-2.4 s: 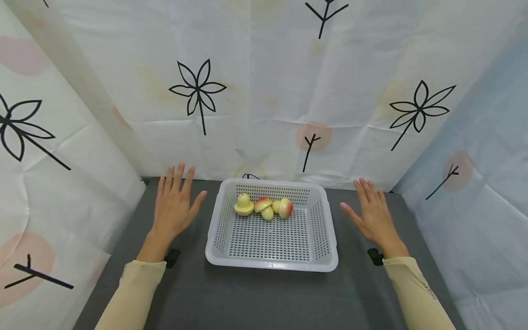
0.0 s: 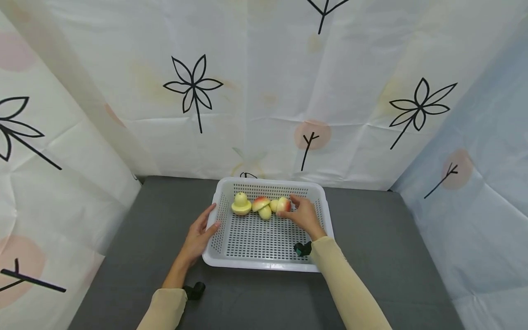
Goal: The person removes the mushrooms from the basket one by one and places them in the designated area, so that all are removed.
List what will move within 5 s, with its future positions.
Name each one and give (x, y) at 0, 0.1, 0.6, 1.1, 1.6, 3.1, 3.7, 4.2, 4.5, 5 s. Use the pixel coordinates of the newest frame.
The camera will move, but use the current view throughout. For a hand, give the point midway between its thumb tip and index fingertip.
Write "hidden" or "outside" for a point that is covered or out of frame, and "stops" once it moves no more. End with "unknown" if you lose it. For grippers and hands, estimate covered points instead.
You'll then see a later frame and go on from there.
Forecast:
yellow toy mushroom with red cap: (280, 206) (281, 207) (278, 206) (277, 206) (277, 203) (352, 203) (349, 213) stops
right hand: (283, 205) (281, 207) (276, 209) (277, 208) (278, 205) (357, 204) (353, 214) stops

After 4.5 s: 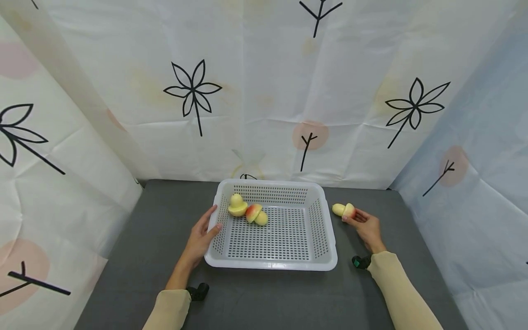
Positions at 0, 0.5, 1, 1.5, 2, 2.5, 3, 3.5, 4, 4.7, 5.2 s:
right hand: (350, 213) (350, 213) (354, 211) (351, 201) (327, 194) (293, 193) (267, 200) (257, 208) (250, 211) (252, 215) (253, 215)

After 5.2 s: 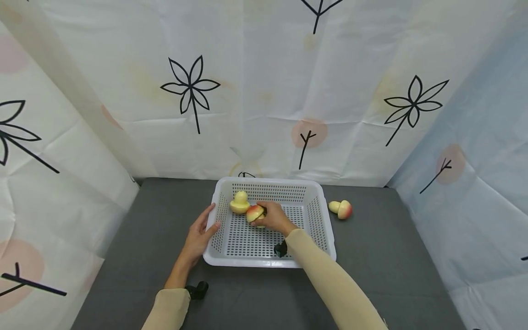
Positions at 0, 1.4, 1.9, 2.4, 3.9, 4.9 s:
yellow toy mushroom with red cap: (257, 215) (281, 202) (312, 203) (343, 206) (362, 209) (361, 209)
right hand: (252, 214) (278, 200) (310, 202) (344, 204) (362, 205) (364, 207)

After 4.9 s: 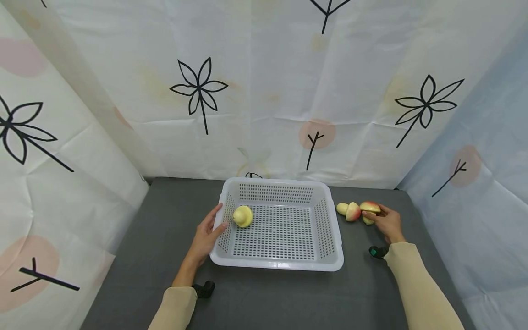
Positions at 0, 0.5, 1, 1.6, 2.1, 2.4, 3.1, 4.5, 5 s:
right hand: (373, 209) (374, 205) (371, 195) (347, 183) (312, 188) (280, 198) (249, 205) (237, 219) (238, 214)

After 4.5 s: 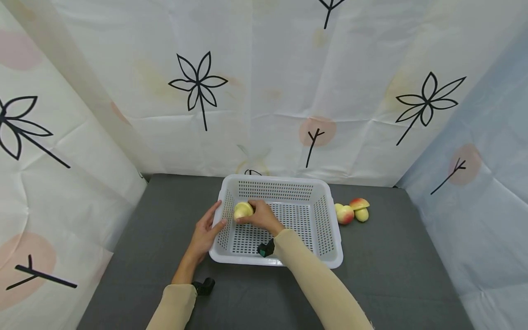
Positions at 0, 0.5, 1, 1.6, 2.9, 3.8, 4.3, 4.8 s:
yellow toy mushroom with red cap: (243, 212) (243, 210) (245, 203) (257, 199) (335, 197) (383, 208) (382, 217) (379, 217)
right hand: (236, 216) (237, 211) (241, 204) (255, 200) (334, 197) (387, 206) (383, 214) (381, 216)

